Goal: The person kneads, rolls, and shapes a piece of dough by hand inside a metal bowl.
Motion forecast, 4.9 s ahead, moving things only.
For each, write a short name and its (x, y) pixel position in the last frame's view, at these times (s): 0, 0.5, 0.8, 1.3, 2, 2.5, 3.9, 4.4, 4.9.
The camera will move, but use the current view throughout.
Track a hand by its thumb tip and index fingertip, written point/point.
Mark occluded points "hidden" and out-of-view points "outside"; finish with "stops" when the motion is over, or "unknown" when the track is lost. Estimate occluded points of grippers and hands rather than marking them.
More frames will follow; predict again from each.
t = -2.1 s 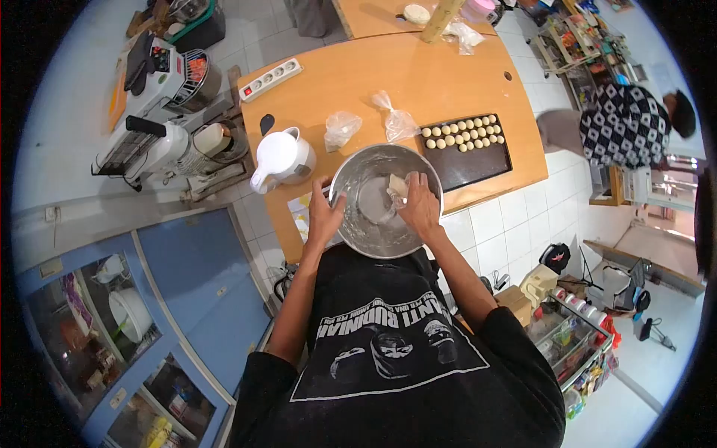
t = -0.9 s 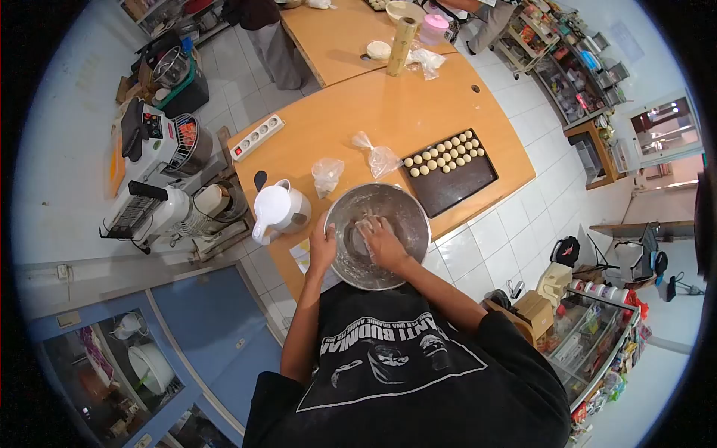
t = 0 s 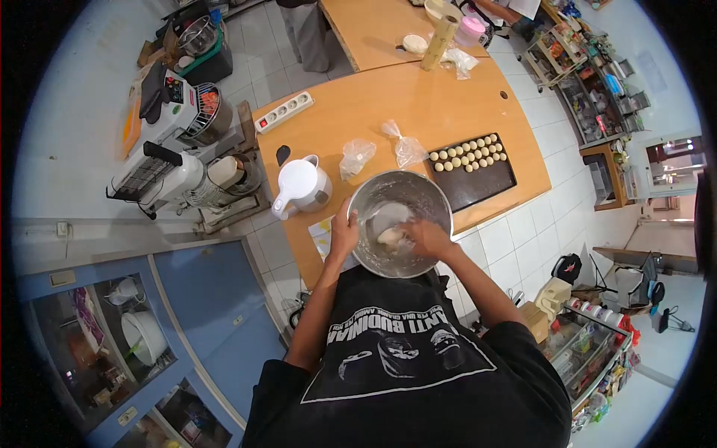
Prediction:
lump of pale dough: (391, 236) (387, 246) (390, 250) (404, 213) (377, 233) (393, 251) (378, 218) stops
left hand: (354, 211)/(352, 195) (355, 211)/(350, 198) (354, 211)/(350, 195) (356, 209)/(352, 196) (354, 208)/(352, 194) (354, 210)/(352, 197) (359, 196)/(362, 191) stops
right hand: (406, 248)/(398, 229) (386, 256)/(378, 239) (396, 255)/(386, 237) (402, 230)/(398, 214) (394, 244)/(381, 221) (397, 258)/(389, 241) (378, 229)/(383, 209) (372, 246)/(364, 219) (374, 254)/(363, 227)

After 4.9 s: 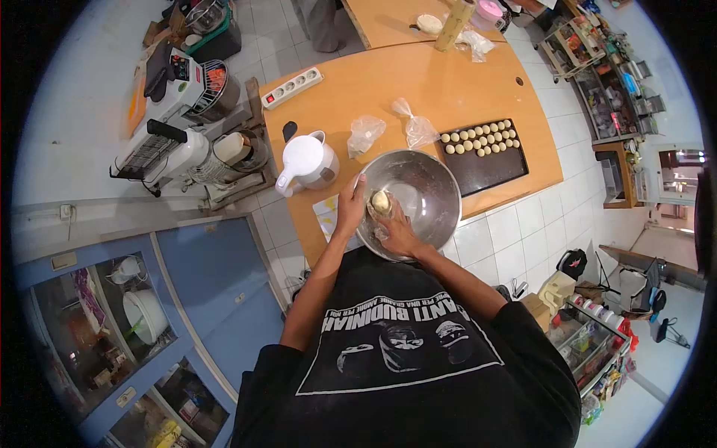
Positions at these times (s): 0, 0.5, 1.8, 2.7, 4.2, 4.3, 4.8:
lump of pale dough: (381, 202) (381, 201) (382, 198) (408, 191) (388, 224) (392, 228) (409, 213)
right hand: (379, 235)/(369, 207) (376, 234)/(367, 204) (377, 227)/(367, 201) (402, 203)/(408, 182) (382, 223)/(384, 210) (385, 234)/(386, 219) (405, 200)/(399, 203)

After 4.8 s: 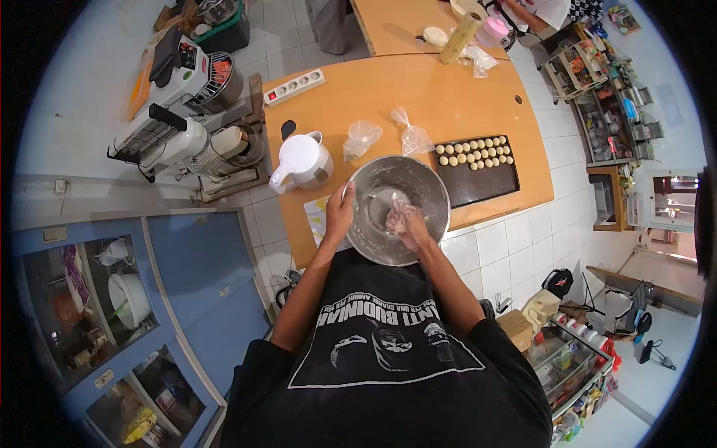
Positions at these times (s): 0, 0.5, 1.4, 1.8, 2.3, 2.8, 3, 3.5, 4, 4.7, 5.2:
lump of pale dough: (398, 218) (371, 206) (394, 221) (362, 215) (369, 229) (386, 220) (387, 226) (372, 200) (368, 217) (390, 216) (391, 207)
right hand: (395, 205)/(389, 208) (396, 206)/(399, 197) (395, 203)/(389, 216) (399, 201)/(392, 201) (368, 230)/(377, 212) (386, 210)/(378, 207) (393, 206)/(383, 211) (393, 200)/(376, 203) (370, 223)/(373, 196) (394, 194)/(386, 204) (395, 203)/(385, 195)

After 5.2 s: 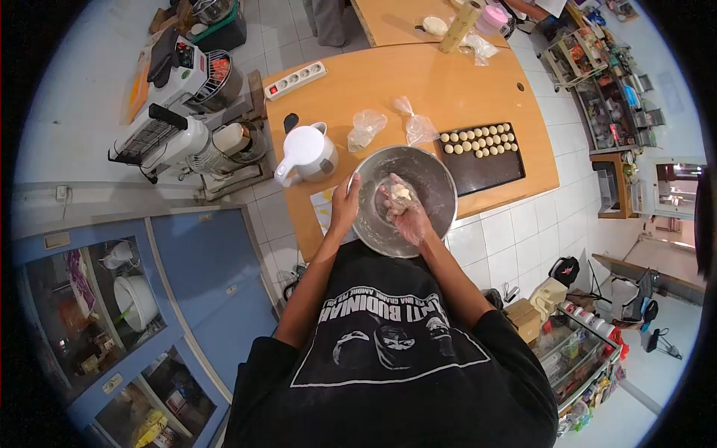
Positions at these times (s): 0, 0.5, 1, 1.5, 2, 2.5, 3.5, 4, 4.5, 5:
lump of pale dough: (399, 196) (386, 193) (403, 204) (389, 200) (391, 201) (403, 208) (402, 201) (386, 200) (402, 210) (398, 209)
right hand: (403, 191)/(393, 183) (396, 195)/(388, 186) (399, 195)/(397, 195) (382, 212)/(380, 186) (394, 200)/(389, 193) (415, 189)/(400, 190) (396, 197)/(395, 189) (405, 187)/(387, 188) (408, 192)/(393, 192) (395, 194)/(382, 180)

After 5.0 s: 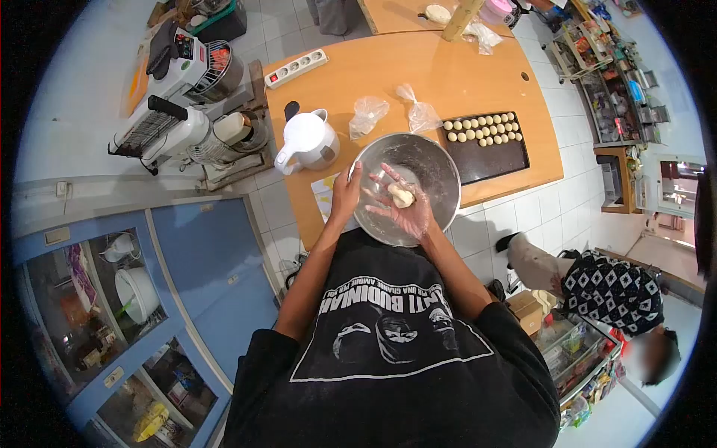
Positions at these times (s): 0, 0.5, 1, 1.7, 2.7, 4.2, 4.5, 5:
lump of pale dough: (400, 196) (398, 195) (401, 201) (374, 194) (404, 201) (369, 184) (370, 183) (392, 196)
right hand: (397, 181)/(383, 166) (404, 177)/(398, 182) (404, 186)/(399, 183) (373, 202)/(380, 178) (394, 184)/(390, 187) (377, 199)/(370, 178) (376, 195)/(372, 173) (402, 207)/(392, 182)

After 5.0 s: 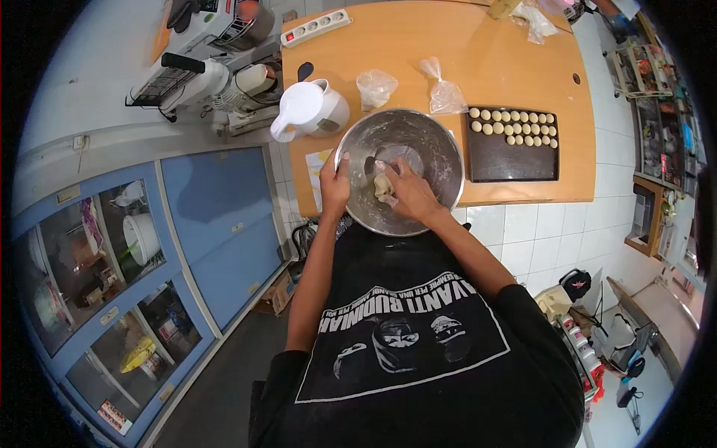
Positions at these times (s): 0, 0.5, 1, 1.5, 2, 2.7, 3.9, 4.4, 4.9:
lump of pale dough: (383, 185) (366, 170) (366, 174) (374, 196) (362, 194) (364, 195) (378, 210) (381, 214) (387, 209)
left hand: (347, 155)/(348, 146) (350, 153)/(349, 144) (349, 154)/(348, 146) (347, 155)/(347, 144) (348, 150)/(346, 141) (346, 151)/(345, 140) (342, 168)/(341, 157) (336, 164)/(334, 154) (337, 164)/(337, 155)
right hand: (392, 199)/(386, 170) (368, 186)/(367, 156) (374, 185)/(367, 163) (388, 202)/(376, 179) (369, 201)/(360, 186) (373, 203)/(355, 185) (382, 212)/(371, 198) (393, 222)/(383, 203) (391, 217)/(380, 200)

